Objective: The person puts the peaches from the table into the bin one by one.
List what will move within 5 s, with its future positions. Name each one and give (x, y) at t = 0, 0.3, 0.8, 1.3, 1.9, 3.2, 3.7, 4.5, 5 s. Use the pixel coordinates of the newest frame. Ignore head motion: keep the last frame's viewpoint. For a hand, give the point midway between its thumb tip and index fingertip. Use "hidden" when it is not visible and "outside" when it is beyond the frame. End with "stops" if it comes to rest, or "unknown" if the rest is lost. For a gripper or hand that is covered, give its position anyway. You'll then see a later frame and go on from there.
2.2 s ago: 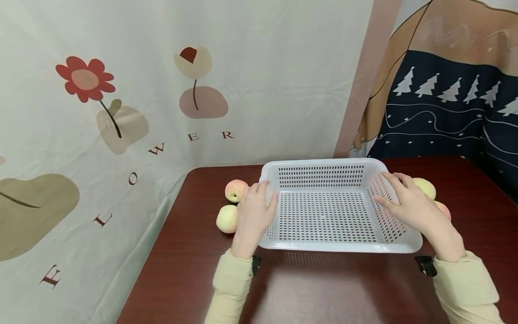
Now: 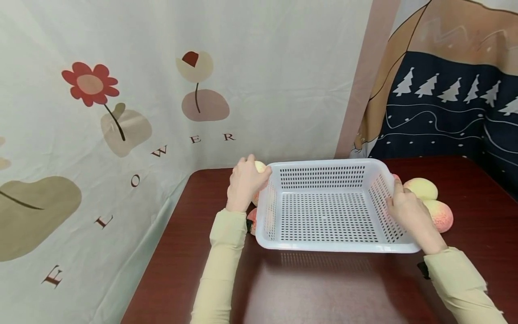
pale yellow peach: (257, 174) (278, 168) (294, 179) (292, 190) stops
left hand: (254, 164) (276, 161) (295, 173) (294, 182) (291, 181) (243, 172) (238, 180) (237, 182) (237, 173)

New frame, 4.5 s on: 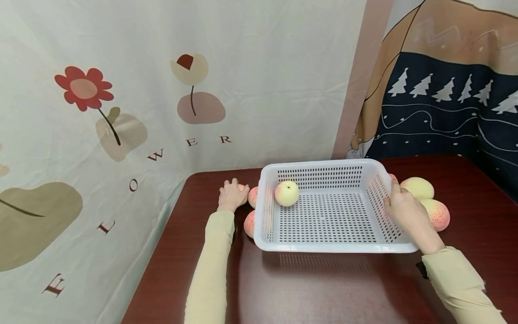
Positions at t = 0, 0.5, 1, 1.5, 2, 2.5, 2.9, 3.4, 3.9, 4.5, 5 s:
yellow and pink peach: (238, 193) (237, 186) (240, 174) (256, 163) (281, 160) (301, 172) (313, 182) (313, 191) (311, 193) stops
left hand: (235, 184) (234, 176) (237, 163) (254, 153) (281, 151) (300, 164) (314, 175) (317, 188) (315, 190) (312, 185) (294, 187)

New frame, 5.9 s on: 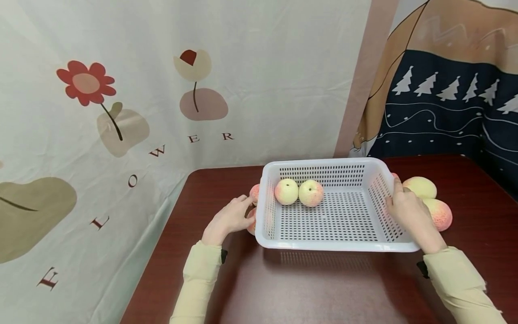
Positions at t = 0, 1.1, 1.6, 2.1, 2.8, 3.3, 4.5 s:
mostly pink peach: (253, 222) (253, 221) (252, 219) (248, 207) (264, 181) (293, 170) (341, 184)
left hand: (249, 211) (265, 215) (259, 218) (246, 209) (261, 183) (292, 174) (340, 187)

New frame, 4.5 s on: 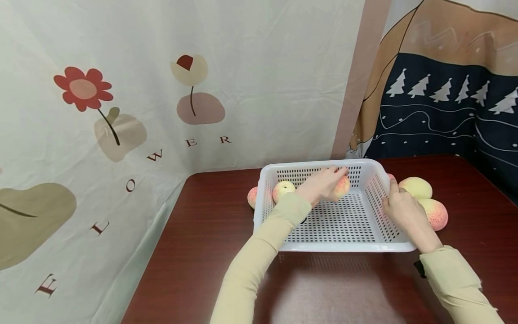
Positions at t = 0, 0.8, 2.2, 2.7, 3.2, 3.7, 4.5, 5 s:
mostly pink peach: (338, 185) (337, 194) (334, 203) stops
left hand: (337, 188) (338, 193) (338, 187) (315, 171) (280, 164) (251, 177) (263, 198) (261, 192)

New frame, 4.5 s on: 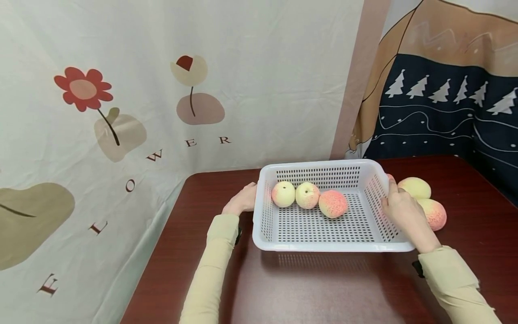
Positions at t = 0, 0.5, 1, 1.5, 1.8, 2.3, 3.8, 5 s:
yellow and pink peach: (253, 197) (253, 196) (249, 189) (247, 180) (258, 183) (280, 201) (286, 227) (298, 221)
left hand: (262, 198) (260, 193) (250, 190) (247, 181) (255, 183) (278, 205) (286, 229) (275, 196)

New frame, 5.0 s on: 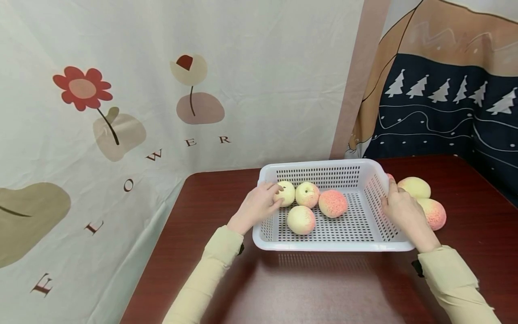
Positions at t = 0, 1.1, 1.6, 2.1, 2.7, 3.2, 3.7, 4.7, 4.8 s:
yellow peach with red tip: (431, 214) (431, 214) (431, 214) (425, 212) (424, 211) (428, 203) (407, 184) (337, 212) (335, 217)
left hand: (275, 196) (255, 188) stops
right hand: (382, 188) (380, 188) (402, 186) (409, 207) (407, 210) (413, 201) (390, 185) (328, 216) (325, 220)

